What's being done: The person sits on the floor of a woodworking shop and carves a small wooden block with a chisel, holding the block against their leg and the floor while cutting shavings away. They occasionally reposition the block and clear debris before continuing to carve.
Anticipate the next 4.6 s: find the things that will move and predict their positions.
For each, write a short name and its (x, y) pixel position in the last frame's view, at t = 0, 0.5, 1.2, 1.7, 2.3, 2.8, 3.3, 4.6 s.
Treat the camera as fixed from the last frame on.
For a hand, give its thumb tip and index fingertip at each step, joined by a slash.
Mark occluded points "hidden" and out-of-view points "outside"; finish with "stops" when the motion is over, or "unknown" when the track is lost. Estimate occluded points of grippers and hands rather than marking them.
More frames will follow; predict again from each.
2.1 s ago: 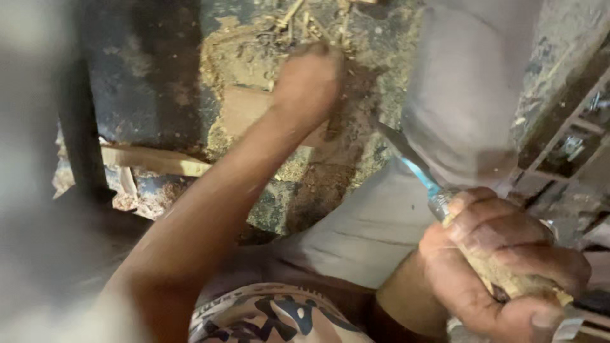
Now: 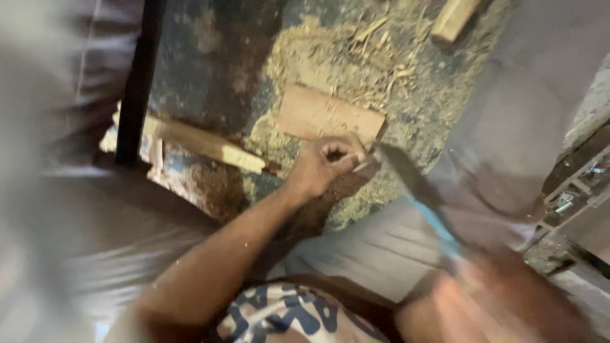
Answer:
chisel with blue neck and wooden handle: (450, 244) (385, 171) (435, 201) (430, 212) (435, 213) (476, 254) (438, 218) (423, 176)
left hand: (355, 159)/(353, 158) (358, 157)/(354, 156) (355, 153)/(346, 147) (361, 154)/(359, 158) (355, 152)/(351, 159) (356, 153)/(353, 158) (354, 148)/(356, 150) (358, 149)/(356, 144)
right hand: (569, 293)/(527, 295) (444, 251)/(433, 229) (530, 298)/(497, 259) (541, 320)/(503, 268) (563, 312)/(515, 261) (574, 340)/(532, 284) (538, 321)/(506, 275) (488, 246)/(469, 227)

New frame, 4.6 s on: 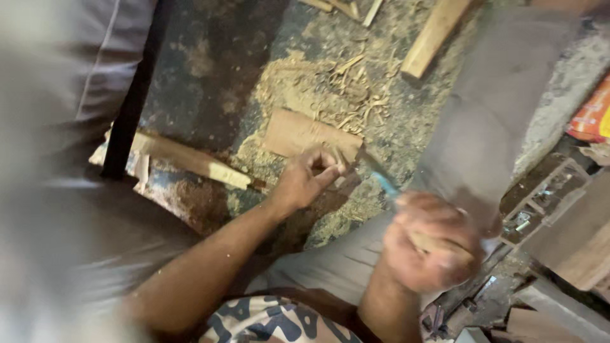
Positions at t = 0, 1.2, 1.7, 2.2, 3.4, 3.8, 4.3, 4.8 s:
chisel with blue neck and wooden handle: (394, 193) (437, 260) (406, 229) (365, 196) (368, 202) (387, 225) (384, 186) (362, 198)
left hand: (338, 168)/(336, 164) (338, 172)/(336, 178) (337, 175)/(336, 180) (337, 174)/(332, 183) (340, 174)/(336, 178) (337, 176)/(332, 181) stops
right hand: (450, 255)/(434, 239) outside/(491, 299) (474, 320)/(461, 279) (434, 292)/(426, 258) (414, 286)/(410, 257) (435, 308)/(418, 269) (434, 249)/(420, 228) (390, 275)/(380, 256)

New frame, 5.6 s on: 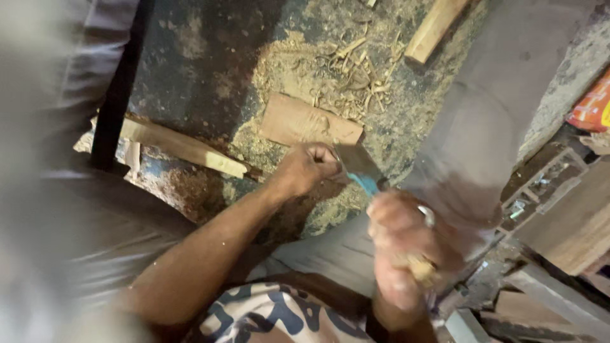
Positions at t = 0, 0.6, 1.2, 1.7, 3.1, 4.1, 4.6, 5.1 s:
chisel with blue neck and wooden handle: (373, 190) (378, 179) (391, 220) (393, 189) (375, 196) (354, 183) (410, 147) (380, 223)
small thin wooden peg: (335, 155) (339, 146) (335, 159) (339, 158) (339, 157) (328, 151) (323, 148) (320, 151)
left hand: (335, 167)/(331, 170) (342, 159)/(336, 166) (336, 164)/(337, 169) (339, 164)/(340, 170) (337, 161)/(336, 171) (330, 167)/(330, 170) (323, 169)/(325, 154) (320, 164)/(316, 156)
right hand: (405, 272)/(394, 239) (442, 258)/(411, 211) (467, 333)/(422, 260) (474, 275)/(422, 239) (452, 293)/(416, 246) (405, 255)/(386, 209) (492, 151)/(447, 153) (431, 317)/(405, 261)

